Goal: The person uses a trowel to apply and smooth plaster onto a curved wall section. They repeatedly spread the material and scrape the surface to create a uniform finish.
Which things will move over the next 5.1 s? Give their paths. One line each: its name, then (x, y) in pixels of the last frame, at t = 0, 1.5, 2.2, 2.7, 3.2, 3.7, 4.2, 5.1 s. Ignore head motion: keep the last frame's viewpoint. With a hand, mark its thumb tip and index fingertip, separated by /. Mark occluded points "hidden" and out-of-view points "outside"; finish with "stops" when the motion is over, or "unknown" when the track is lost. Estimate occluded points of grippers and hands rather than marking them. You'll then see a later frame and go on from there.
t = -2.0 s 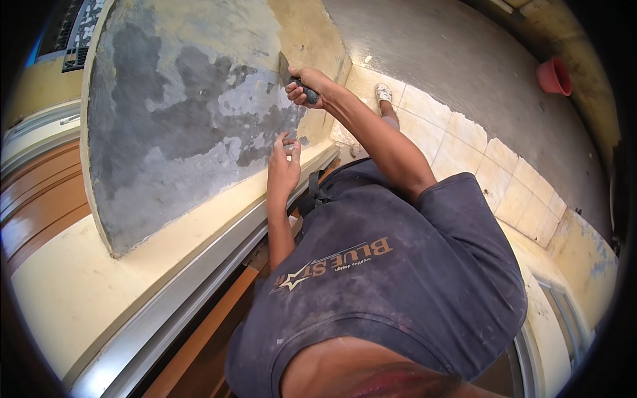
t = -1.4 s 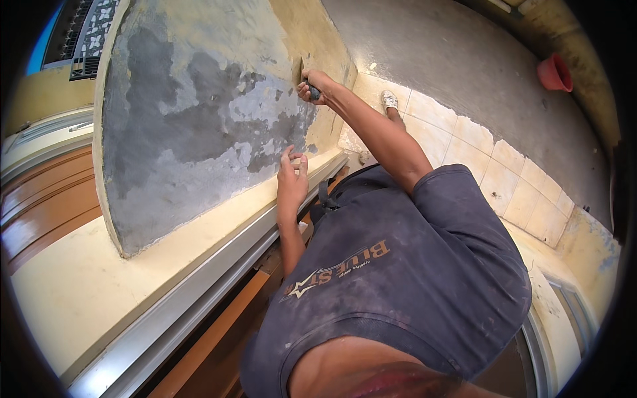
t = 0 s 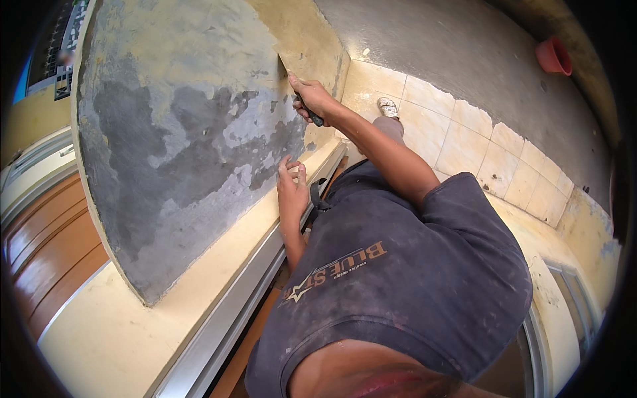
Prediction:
metal scraper trowel with dark handle: (296, 90) (289, 83) (289, 80) (290, 77) (286, 110) (296, 110) (290, 111) (293, 104)
right hand: (289, 78)/(290, 95) (283, 65)/(283, 83) (280, 67)/(285, 86) (284, 60)/(285, 76) (282, 99)/(276, 104) (289, 96)/(283, 107) (285, 96)/(283, 109) (289, 90)/(288, 104)

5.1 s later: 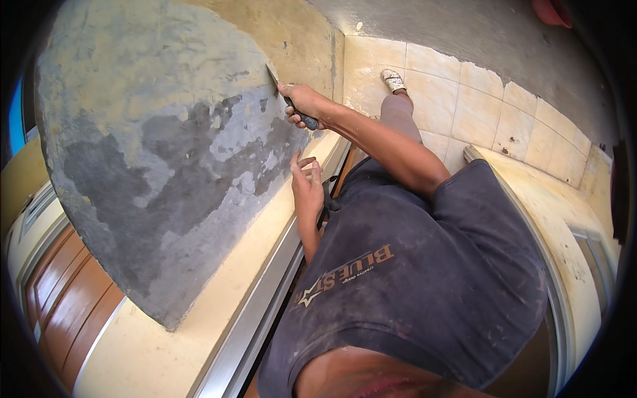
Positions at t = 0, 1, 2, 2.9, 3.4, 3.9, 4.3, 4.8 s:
left hand: (315, 162)/(298, 151) (315, 162)/(296, 151) (316, 162)/(296, 149) (314, 125)/(299, 105) (313, 123)/(301, 106) (312, 110)/(302, 94) (310, 111)/(300, 95) (311, 106)/(303, 91)
right hand: (278, 83)/(280, 98) (280, 70)/(284, 87) (284, 90)/(286, 106) (284, 96)/(282, 116) (282, 90)/(285, 106) (277, 84)/(282, 96) (280, 85)/(284, 98) (282, 81)/(284, 93)

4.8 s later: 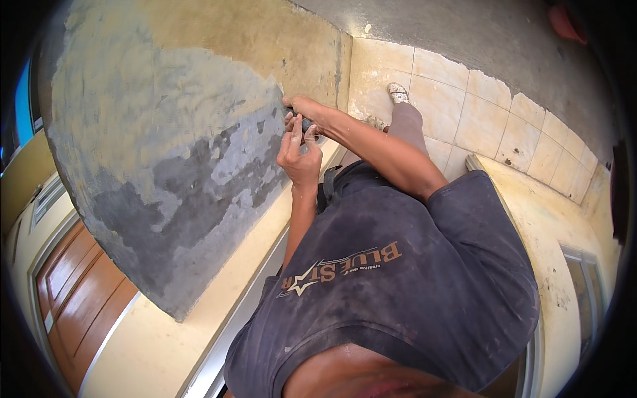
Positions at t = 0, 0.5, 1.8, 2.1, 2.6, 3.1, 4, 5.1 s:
metal scraper trowel with dark handle: (290, 108) (293, 109) (274, 91) (274, 84) (266, 85) (262, 96) (274, 61) (300, 111)
left hand: (306, 128)/(297, 115) (309, 130)/(300, 117) (295, 174)/(282, 163) (290, 173)/(276, 162) (290, 171)/(276, 160) (292, 172)/(278, 160) (300, 173)/(287, 160) (309, 128)/(310, 124)
right hand: (282, 97)/(283, 109) (286, 97)/(286, 108) (270, 97)/(275, 87) (267, 95)/(273, 83) (261, 97)/(265, 84) (260, 106)/(262, 93) (269, 76)/(273, 58) (293, 102)/(288, 85)

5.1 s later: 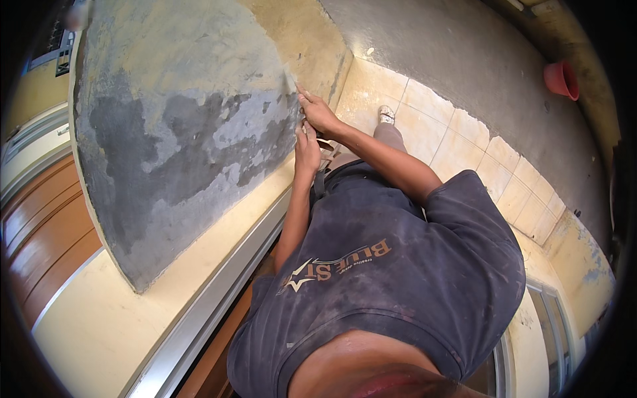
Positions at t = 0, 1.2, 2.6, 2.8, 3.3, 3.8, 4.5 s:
metal scraper trowel with dark handle: (303, 104) (291, 103) (285, 90) (288, 80) (287, 79) (283, 82) (287, 68)
left hand: (309, 121)/(308, 119) (296, 120)/(307, 120) (287, 117)/(297, 117) (291, 109)/(300, 110) (290, 110)/(299, 112) (287, 109)/(298, 109) (289, 100)/(305, 103)
right hand: (298, 94)/(296, 79) (291, 106)/(290, 92) (277, 80)/(279, 70) (281, 66)/(282, 60) (279, 72)/(281, 63) (275, 71)/(278, 57) (276, 58)/(278, 47)

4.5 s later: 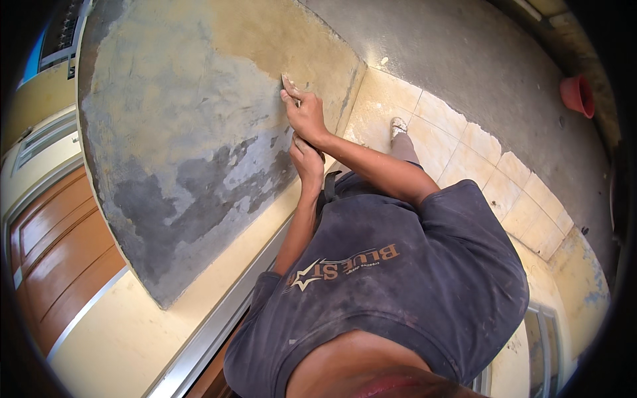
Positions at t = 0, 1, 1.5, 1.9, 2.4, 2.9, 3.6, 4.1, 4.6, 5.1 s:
metal scraper trowel with dark handle: (294, 101) (292, 98) (290, 98) (292, 92) (284, 112) (280, 106) (278, 97) (275, 93) (274, 87) (274, 84)
left hand: (296, 134)/(312, 135) (295, 134)/(310, 129) (293, 136)/(309, 131) (292, 128)/(310, 130) (292, 145)/(308, 138) (285, 141)/(300, 129) (288, 137)/(303, 123) (284, 133)/(298, 118) (290, 130)/(307, 116) (284, 129)/(303, 119)
right hand: (283, 93)/(285, 79) (279, 90)/(280, 76) (276, 94)/(278, 79) (275, 87)/(278, 75) (268, 108)/(267, 87) (264, 100)/(261, 78) (260, 91)/(257, 72) (253, 87)/(249, 64) stops

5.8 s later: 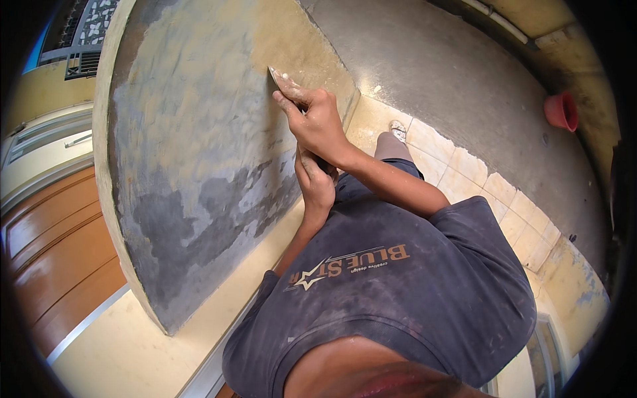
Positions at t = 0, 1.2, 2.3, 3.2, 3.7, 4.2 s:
metal scraper trowel with dark handle: (298, 104) (286, 117) (277, 102) (292, 107) (304, 77) (286, 61)
left hand: (303, 150)/(319, 140) (293, 155)/(311, 142) (290, 148)/(312, 139) (300, 142)/(320, 127) (284, 138)/(273, 134) (286, 84)/(285, 54)
right hand: (276, 100)/(273, 80) (266, 110)/(258, 88) (257, 96)/(248, 71) (288, 110)/(289, 79) (298, 83)/(312, 73) (291, 69)/(303, 72)

